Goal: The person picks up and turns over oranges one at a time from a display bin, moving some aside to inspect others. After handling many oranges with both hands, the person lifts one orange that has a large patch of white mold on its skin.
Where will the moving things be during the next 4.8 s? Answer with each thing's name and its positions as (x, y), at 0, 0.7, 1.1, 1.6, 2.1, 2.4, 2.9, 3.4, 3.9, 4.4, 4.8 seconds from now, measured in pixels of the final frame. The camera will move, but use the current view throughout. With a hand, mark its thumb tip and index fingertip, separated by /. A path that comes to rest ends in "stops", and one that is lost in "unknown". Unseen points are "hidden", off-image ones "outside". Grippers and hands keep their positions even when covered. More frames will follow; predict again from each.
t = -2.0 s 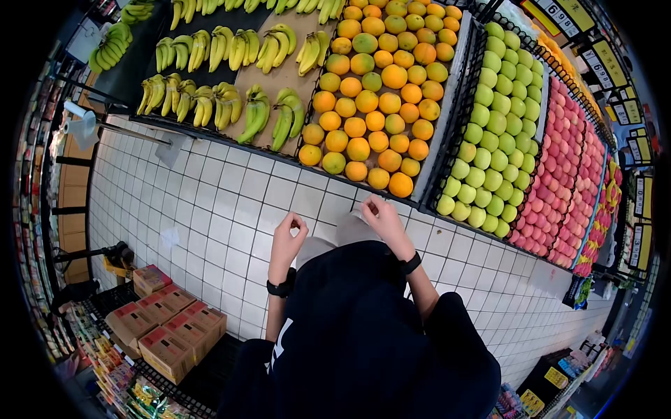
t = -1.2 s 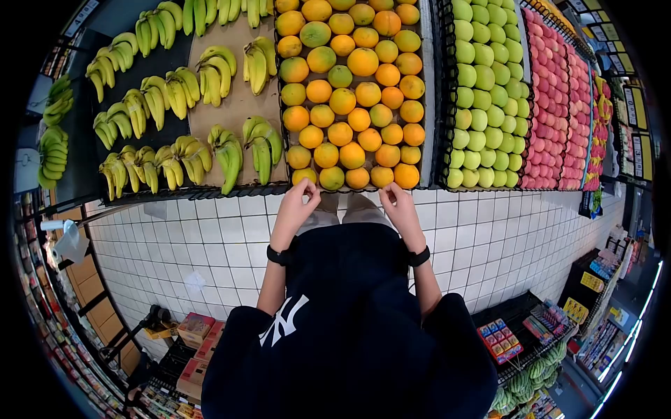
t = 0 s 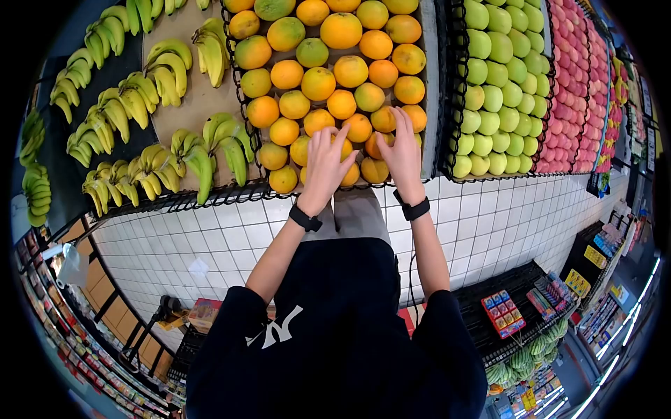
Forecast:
orange with a dark line on its peel: (359, 128) (359, 128) (358, 128) (355, 124) (324, 66) (332, 62) stops
yellow-orange orange: (319, 123) (319, 123) (319, 123) (319, 123) (319, 123) (319, 123) (319, 123) (319, 123) (319, 123) (320, 124) (278, 133)
left hand: (355, 150)/(348, 123) (358, 142)/(357, 110) (359, 143)/(356, 111) (360, 138)/(348, 105) (340, 74)/(311, 50) (346, 71)/(321, 44) (320, 106)/(299, 82) (315, 144)/(303, 119) (325, 138)/(312, 108) (325, 133)/(313, 103) (287, 145)/(263, 118)
right hand: (379, 131)/(394, 106) (376, 127)/(389, 100) (375, 126)/(388, 101) (378, 126)/(388, 100) (383, 144)/(401, 126) (376, 150)/(399, 136) (346, 156)/(368, 132) (325, 157)/(343, 130) (333, 150)/(359, 129) (335, 150)/(356, 129) (337, 150)/(351, 124)

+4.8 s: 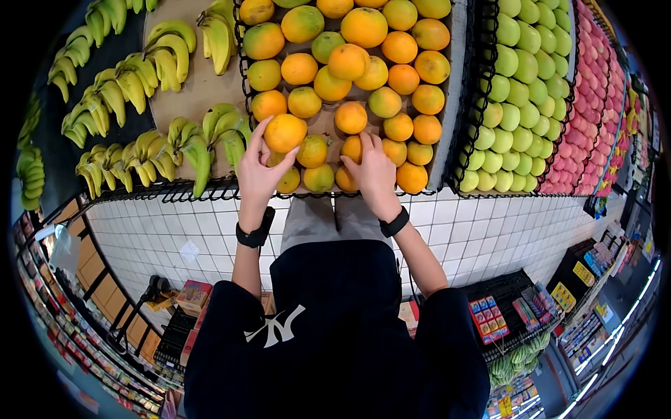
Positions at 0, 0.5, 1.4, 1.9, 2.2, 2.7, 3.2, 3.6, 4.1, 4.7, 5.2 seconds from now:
yellow-orange orange: (285, 133) (287, 154) (244, 159) (260, 162) (302, 164) (304, 159) (326, 130) (329, 126) (325, 123) stops
small bright orange: (350, 117) (331, 129) (338, 123) (341, 119) (352, 123) (354, 122) stops
left hand: (294, 148)/(270, 117) (297, 167)/(275, 137) (258, 166)/(229, 147) (270, 170)/(243, 148) (306, 176)/(292, 144) (309, 173)/(295, 139) (324, 145)/(327, 110) (324, 141)/(332, 107) (295, 141)/(295, 120) (306, 168)/(294, 148) (327, 156)/(293, 143)
right hand: (345, 155)/(363, 129) (331, 142)/(344, 112) (342, 137)/(335, 104) (352, 136)/(334, 104) (366, 132)/(345, 118) (363, 133)/(348, 119) (399, 128)/(397, 112) (382, 137)/(380, 123) (301, 161)/(327, 146) (311, 159)/(330, 143) (334, 137)/(332, 103)

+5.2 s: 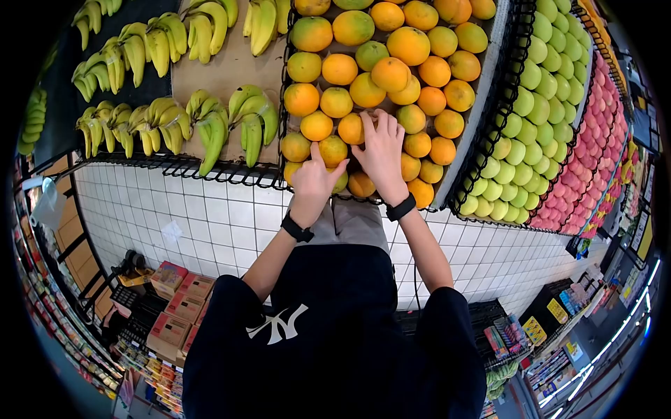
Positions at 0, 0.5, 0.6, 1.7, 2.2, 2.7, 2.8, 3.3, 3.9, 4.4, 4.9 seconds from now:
small yellowish orange: (317, 126) (317, 126) (317, 126) (317, 126) (317, 126) (317, 137) (318, 145) (334, 163) (340, 136) (338, 133) (321, 131)
left hand: (347, 159)/(315, 139) (345, 158)/(317, 139) (347, 162)/(320, 140) (310, 138)/(292, 128) (332, 128)/(306, 120) (325, 146)/(309, 132) (324, 153)/(309, 138) (317, 169)/(305, 147) (305, 158)/(290, 127) stops
right hand: (357, 142)/(365, 109) (356, 144)/(366, 111) (357, 142)/(367, 110) (357, 149)/(362, 122) (330, 159)/(334, 136) (334, 161)/(342, 133) (332, 164)/(343, 131) (335, 179)/(340, 145) (334, 151)/(350, 119) (334, 146)/(351, 115) (320, 144)/(323, 114)

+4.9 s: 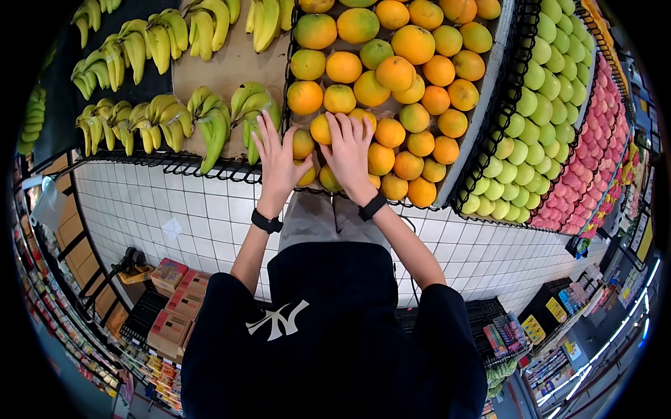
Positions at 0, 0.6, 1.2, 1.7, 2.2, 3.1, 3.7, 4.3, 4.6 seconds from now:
orange with a dark line on its peel: (395, 73) (395, 73) (395, 73) (395, 73) (395, 73) (423, 125) (422, 131) (417, 127) (393, 116)
large yellowish orange: (371, 89) (371, 89) (371, 89) (371, 89) (371, 89) (371, 89) (371, 89) (364, 74) (309, 92)
left hand: (309, 153)/(296, 124) (302, 121)/(298, 91) (304, 113)/(303, 77) (305, 113)/(303, 77) (322, 144)/(328, 114) (340, 123)/(339, 89) (380, 103)/(369, 67) (377, 88)/(358, 48) (327, 105)/(298, 71)
right hand: (323, 142)/(327, 112) (330, 141)/(337, 112) (330, 141)/(333, 112) (384, 96)/(416, 69) (392, 88)/(407, 57) (413, 124)/(433, 121) (417, 129)/(432, 123) (415, 123)/(425, 117) (386, 110)/(404, 110)

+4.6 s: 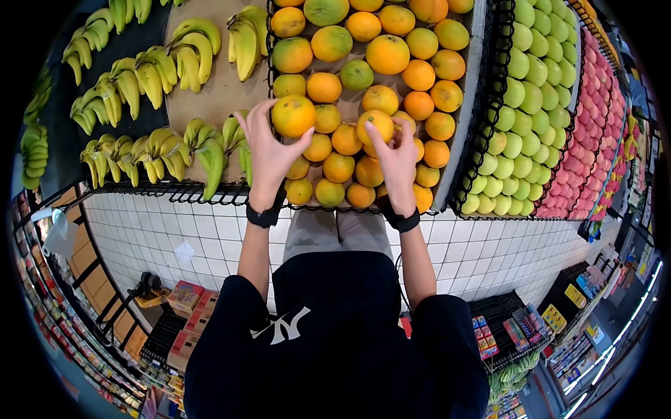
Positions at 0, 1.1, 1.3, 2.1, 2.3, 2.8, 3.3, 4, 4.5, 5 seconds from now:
orange with a dark line on its peel: (375, 128) (362, 104) (357, 112) (357, 112) (358, 113) (359, 111) (353, 114) stops
large yellowish orange: (292, 115) (303, 187) (313, 194) (311, 198) (311, 197) (311, 199) (311, 197) (311, 197) (310, 197) (310, 205)
left hand: (309, 127)/(277, 99) (311, 197)/(291, 169) (322, 206)/(304, 174) (320, 206)/(295, 181) (320, 206)/(296, 178) (320, 207)/(295, 179) (320, 204)/(295, 179) (320, 206)/(296, 179) (317, 206)/(295, 178) (316, 212)/(287, 178)
right hand: (367, 123)/(386, 121) (363, 118)/(364, 91) (359, 125)/(349, 101) (360, 119)/(367, 90) (372, 127)/(359, 98) (365, 126)/(368, 93) (359, 106)/(377, 98) (364, 119)/(367, 95) (326, 141)/(325, 118) (298, 136)/(286, 108)

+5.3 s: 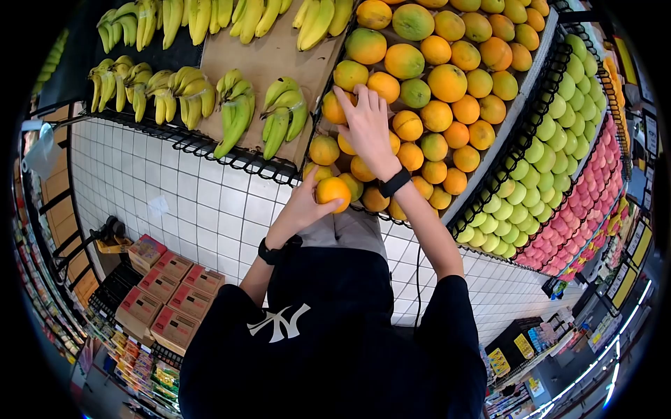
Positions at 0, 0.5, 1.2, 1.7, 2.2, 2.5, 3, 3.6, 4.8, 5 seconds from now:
small yellowish orange: (348, 142) (348, 142) (348, 142) (348, 142) (348, 142) (348, 142) (348, 142) (351, 138) (470, 120) (471, 113)
large yellowish orange: (332, 195) (340, 196) (341, 172) (339, 146) (337, 142) (338, 139) (334, 136) (325, 169) (335, 173) (335, 172)
left hand: (338, 198)/(317, 161) (345, 200)/(314, 163) (342, 175)/(325, 135) (336, 139)/(335, 124) (331, 135)/(336, 125) (332, 136)/(336, 123) (327, 131)/(336, 125) (330, 177)/(316, 136) (343, 184)/(336, 148) (343, 184)/(335, 148)
right hand: (345, 122)/(339, 88) (343, 123)/(340, 87) (348, 121)/(358, 91) (366, 125)/(390, 109) (360, 117)/(388, 108) (361, 116)/(390, 106) (360, 152)/(369, 127) (352, 152)/(363, 121) (459, 126)/(487, 112) (461, 118)/(488, 105)

